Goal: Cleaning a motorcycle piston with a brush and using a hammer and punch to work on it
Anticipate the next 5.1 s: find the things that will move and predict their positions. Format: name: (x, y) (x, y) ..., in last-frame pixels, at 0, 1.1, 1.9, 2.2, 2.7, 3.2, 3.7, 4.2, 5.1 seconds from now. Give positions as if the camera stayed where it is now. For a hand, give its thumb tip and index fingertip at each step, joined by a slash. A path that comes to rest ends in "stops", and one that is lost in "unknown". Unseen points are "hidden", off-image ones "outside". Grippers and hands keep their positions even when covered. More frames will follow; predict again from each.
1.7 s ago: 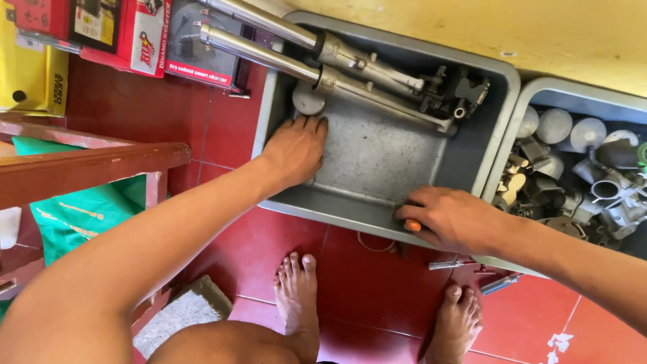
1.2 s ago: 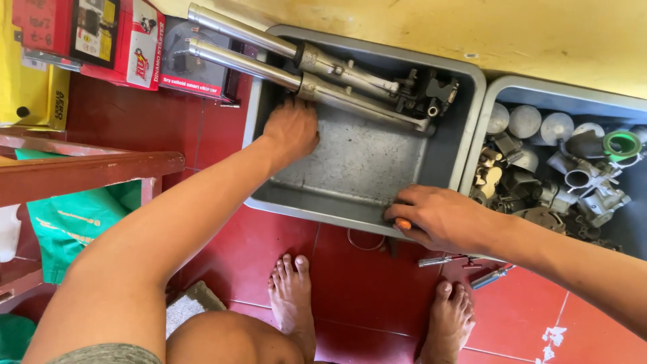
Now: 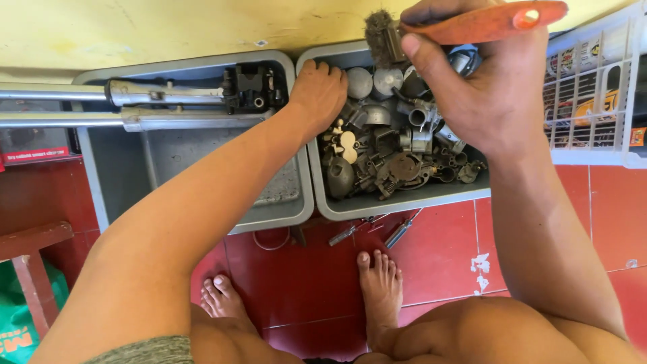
orange-handled brush: (460, 28) (393, 155) hidden (106, 357) (227, 303) (169, 350) (225, 120) (162, 194) (155, 225)
long-skirted metal piston: hidden (205, 139) outside outside (21, 161) (20, 200) (23, 233) (88, 250) (96, 264)
left hand: (332, 91)/(331, 80) (165, 111)/(212, 67) outside outside outside outside/(21, 81) outside/(27, 81) (208, 245)/outside (211, 260)/outside
right hand: (413, 40)/(414, 26) (320, 166)/(333, 136) unknown

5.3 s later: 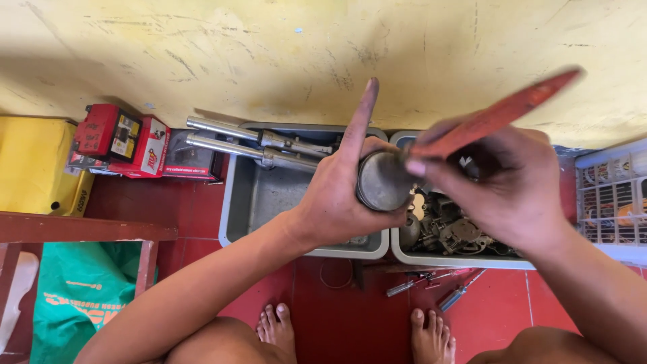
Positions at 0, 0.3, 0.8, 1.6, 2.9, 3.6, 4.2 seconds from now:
orange-handled brush: (480, 125) (483, 136) (485, 153) (528, 109) (410, 224) (466, 181) (469, 183)
long-skirted metal piston: (384, 181) (384, 183) (387, 187) (373, 151) (360, 157) (362, 172) (365, 167)
left hand: (402, 207)/(366, 86) (402, 214)/(366, 86) (402, 216)/(376, 88) (382, 143)/(366, 80) (330, 111)/(360, 96) (357, 129)/(367, 108) (353, 129)/(358, 105)
right hand: (416, 170)/(426, 150) (421, 189)/(427, 166) (406, 182)/(419, 157) (457, 130)/(485, 101) (376, 223)/(367, 217) (394, 179)/(408, 152) (400, 186)/(406, 162)

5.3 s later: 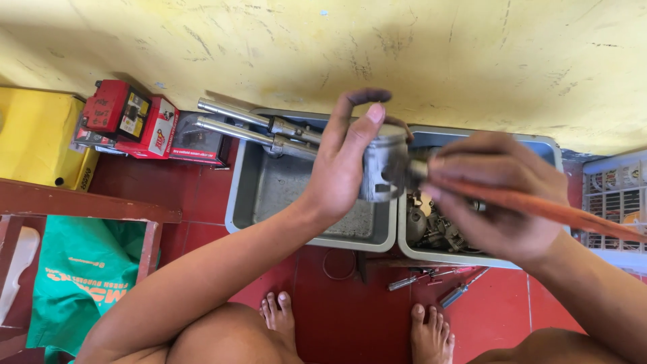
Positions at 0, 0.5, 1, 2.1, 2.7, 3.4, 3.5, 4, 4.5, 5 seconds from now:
orange-handled brush: (511, 199) (479, 218) (502, 191) (482, 212) (448, 142) (348, 227) (342, 222) (339, 223) (341, 221) (417, 175)
long-skirted metal piston: (384, 164) (388, 181) (386, 165) (384, 164) (376, 198) (277, 181) (276, 182) hidden hidden hidden
left hand: (374, 113)/(386, 94) (381, 126)/(403, 125) (392, 131)/(398, 105) (397, 134)/(399, 107) (389, 228)/(387, 140) (283, 207)/(283, 191) (279, 210)/(273, 201) (281, 190)/(285, 163) (290, 180)/(291, 162) (287, 180)/(287, 165)
right hand: (425, 188)/(443, 167) (408, 202)/(414, 183) (428, 184)/(434, 162) (409, 201)/(413, 182) (404, 180)/(403, 171) (351, 239)/(358, 232) (347, 235)/(355, 228) (342, 231)/(348, 226) (343, 230)/(348, 224) (363, 223)/(370, 217)

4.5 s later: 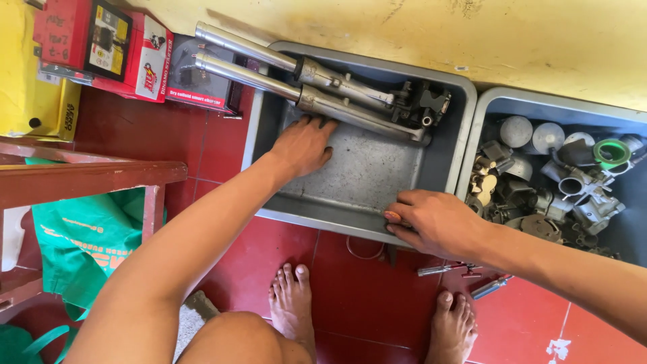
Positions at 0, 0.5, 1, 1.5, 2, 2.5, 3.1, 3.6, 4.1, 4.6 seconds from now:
orange-handled brush: (392, 215) (520, 183) outside outside outside outside outside outside hidden hidden
short-skirted metal piston: (516, 131) (516, 131) (516, 131) (524, 131) (533, 130) (545, 128) (519, 188) (453, 231) (524, 34) (563, 129)
left hand: (329, 149)/(330, 124) (324, 148)/(324, 126) (457, 207)/(450, 186) (543, 157)/(548, 133) (539, 150)/(545, 131) (593, 166)/(634, 118) (639, 287)/outside (528, 356)/(583, 282) unknown
right hand: (395, 228)/(402, 220) (425, 231)/(436, 223) outside outside outside outside outside outside unknown

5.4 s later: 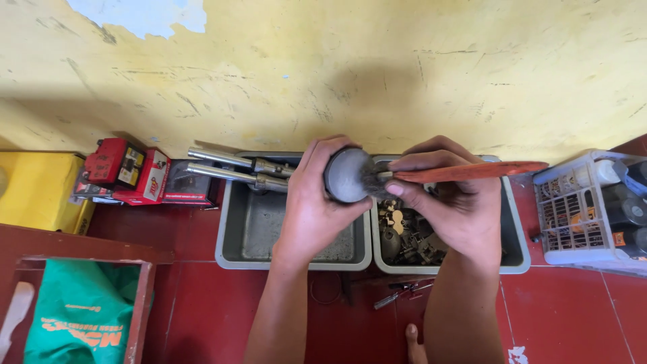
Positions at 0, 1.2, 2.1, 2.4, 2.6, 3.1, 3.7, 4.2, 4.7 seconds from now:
orange-handled brush: (453, 174) (451, 186) (420, 166) (428, 155) (445, 141) (438, 126) (444, 118) (415, 166) (454, 146)
short-skirted metal piston: (349, 175) (371, 207) (334, 147) (337, 135) (326, 143) (317, 148) (311, 147) (317, 144) (298, 142)
left hand: (368, 202)/(353, 147) (384, 230)/(376, 180) (308, 125)/(336, 107) (314, 124)/(331, 91) (327, 139)/(324, 108) (308, 133)/(319, 112) (281, 131)/(299, 102) (296, 128)/(310, 110) (249, 121)/(278, 101)
right hand: (390, 192)/(399, 168) (395, 194)/(401, 181) (352, 186)/(355, 164) (361, 160)/(371, 134) (383, 149)/(394, 120) (371, 154)/(381, 135) (382, 141)/(390, 126) (345, 172)/(357, 151) (377, 151)/(400, 119)

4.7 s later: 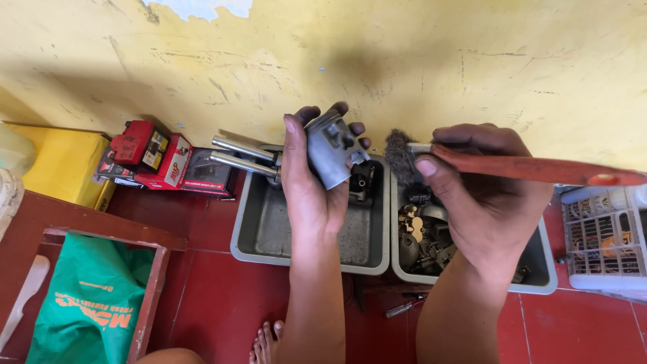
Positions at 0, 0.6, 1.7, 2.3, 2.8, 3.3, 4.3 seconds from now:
orange-handled brush: (511, 168) (479, 181) (475, 179) (502, 162) (479, 170) (481, 123) (454, 180)
short-skirted metal piston: (335, 149) (362, 171) (366, 167) (369, 150) (353, 160) (356, 165) (357, 156)
left hand: (288, 124)/(316, 105) (334, 129)/(364, 119) (345, 134)/(367, 126) (350, 146)/(356, 92) (328, 134)/(349, 120) (379, 169)/(367, 139) (369, 149)/(362, 128)
right hand: (421, 166)/(450, 134) (391, 182)/(416, 157) (393, 193)/(411, 167) (413, 153)/(445, 129) (400, 184)/(416, 162) (411, 163)/(422, 146) (381, 188)/(399, 163)

